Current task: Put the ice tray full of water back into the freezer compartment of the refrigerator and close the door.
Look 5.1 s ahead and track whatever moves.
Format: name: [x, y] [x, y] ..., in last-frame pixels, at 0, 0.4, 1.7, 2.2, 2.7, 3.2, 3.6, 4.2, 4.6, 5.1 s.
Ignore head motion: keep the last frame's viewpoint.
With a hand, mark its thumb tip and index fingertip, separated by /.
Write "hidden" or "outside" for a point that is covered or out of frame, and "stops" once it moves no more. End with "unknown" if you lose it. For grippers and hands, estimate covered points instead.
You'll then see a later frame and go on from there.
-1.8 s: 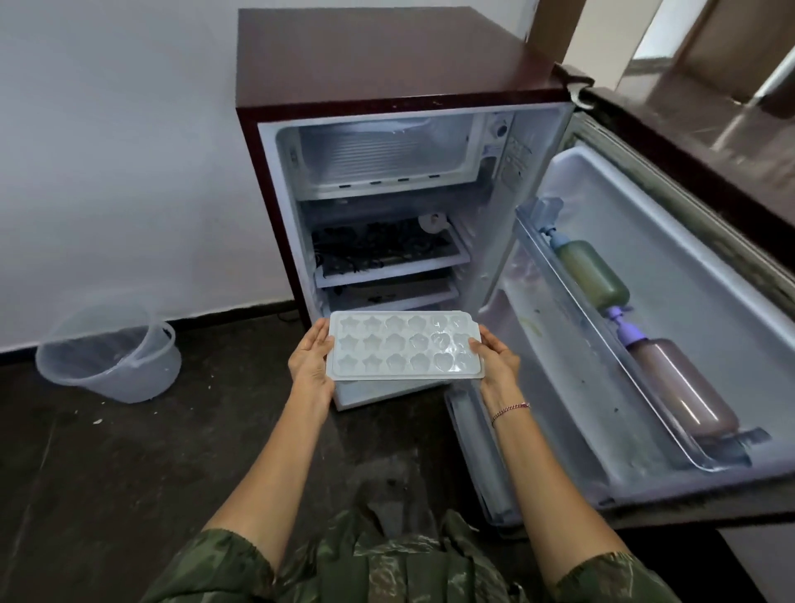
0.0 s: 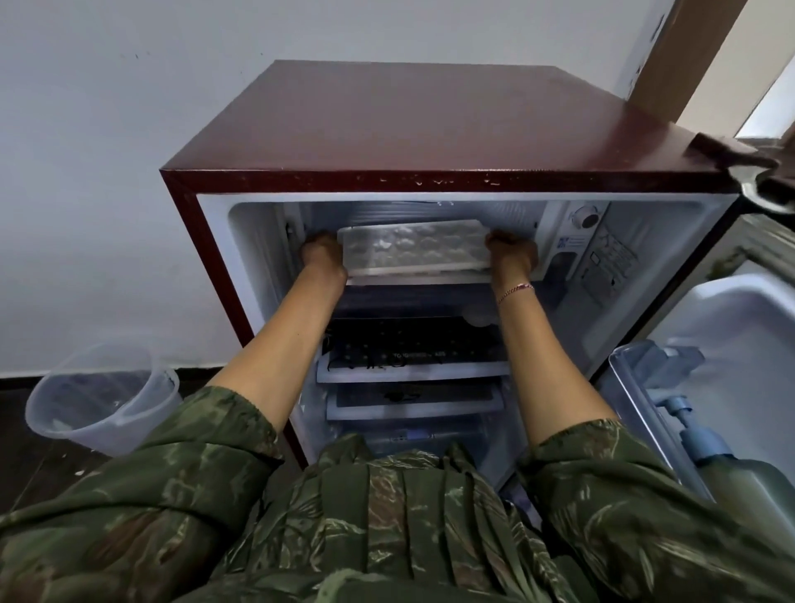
white plastic ice tray: [414, 247] [416, 235] [416, 220] [404, 222] [414, 217] stops
right hand: [492, 240]/[489, 234] [493, 231]/[489, 229] [441, 209]/[450, 195] [420, 234]/[433, 211] [423, 266]/[441, 239] [445, 330]/[466, 294] [460, 457]/[481, 398] outside/[499, 512] outside/[586, 559] outside

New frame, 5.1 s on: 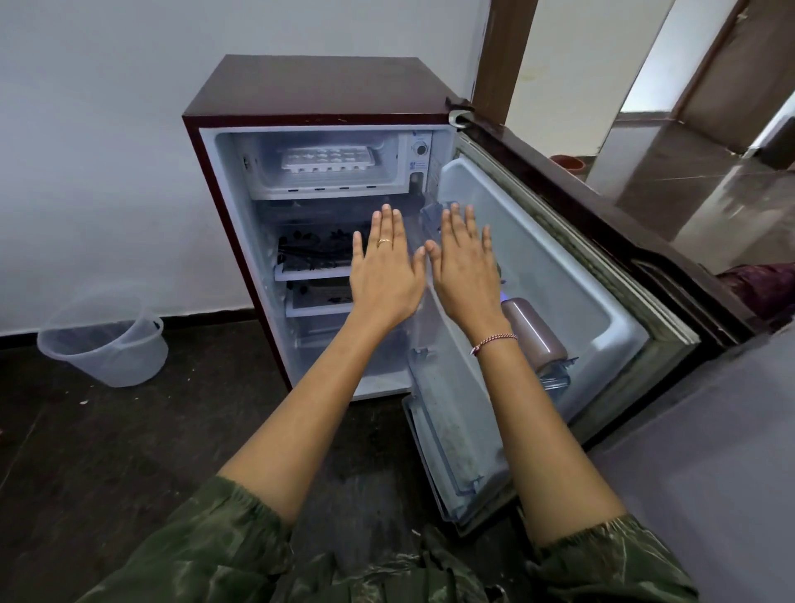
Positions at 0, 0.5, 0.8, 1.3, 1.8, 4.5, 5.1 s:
maroon refrigerator door: [547, 317] [547, 317] [552, 338] [548, 340] [495, 351] [346, 233] [344, 209]
left hand: [422, 244]/[394, 209] [572, 235]/[548, 187] [651, 221]/[636, 181] [633, 230]/[619, 213] [555, 220]/[526, 226] [246, 233]/[227, 235] [240, 208]/[243, 227]
right hand: [437, 242]/[456, 209] [589, 201]/[610, 165] [658, 208]/[649, 209] [653, 238]/[622, 231] [547, 264]/[545, 216] [240, 274]/[236, 275] [227, 251]/[222, 244]

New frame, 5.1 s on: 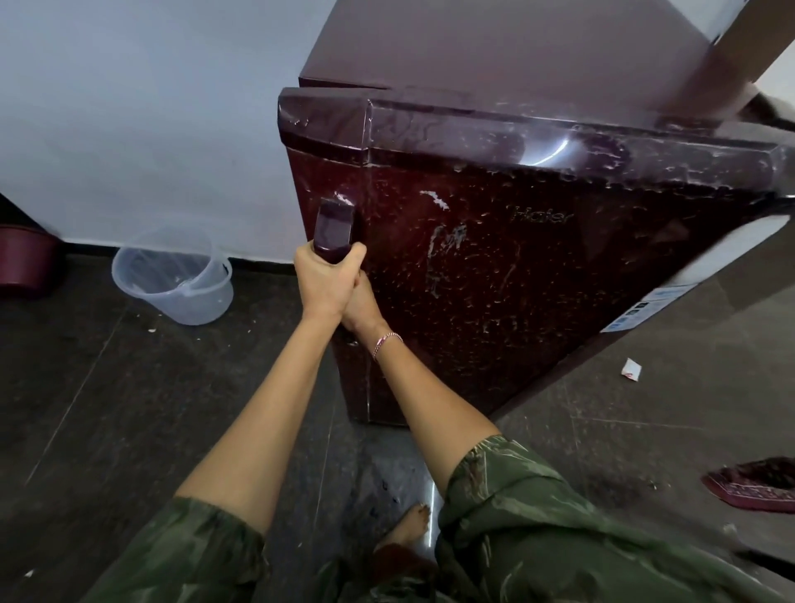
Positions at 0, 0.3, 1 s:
maroon refrigerator door: [503, 255] [498, 253] [498, 271]
left hand: [359, 245]/[355, 267] [360, 245]/[354, 265] [356, 235]/[313, 237]
right hand: [323, 283]/[320, 278] [323, 284]/[321, 284] [374, 328]/[365, 298]

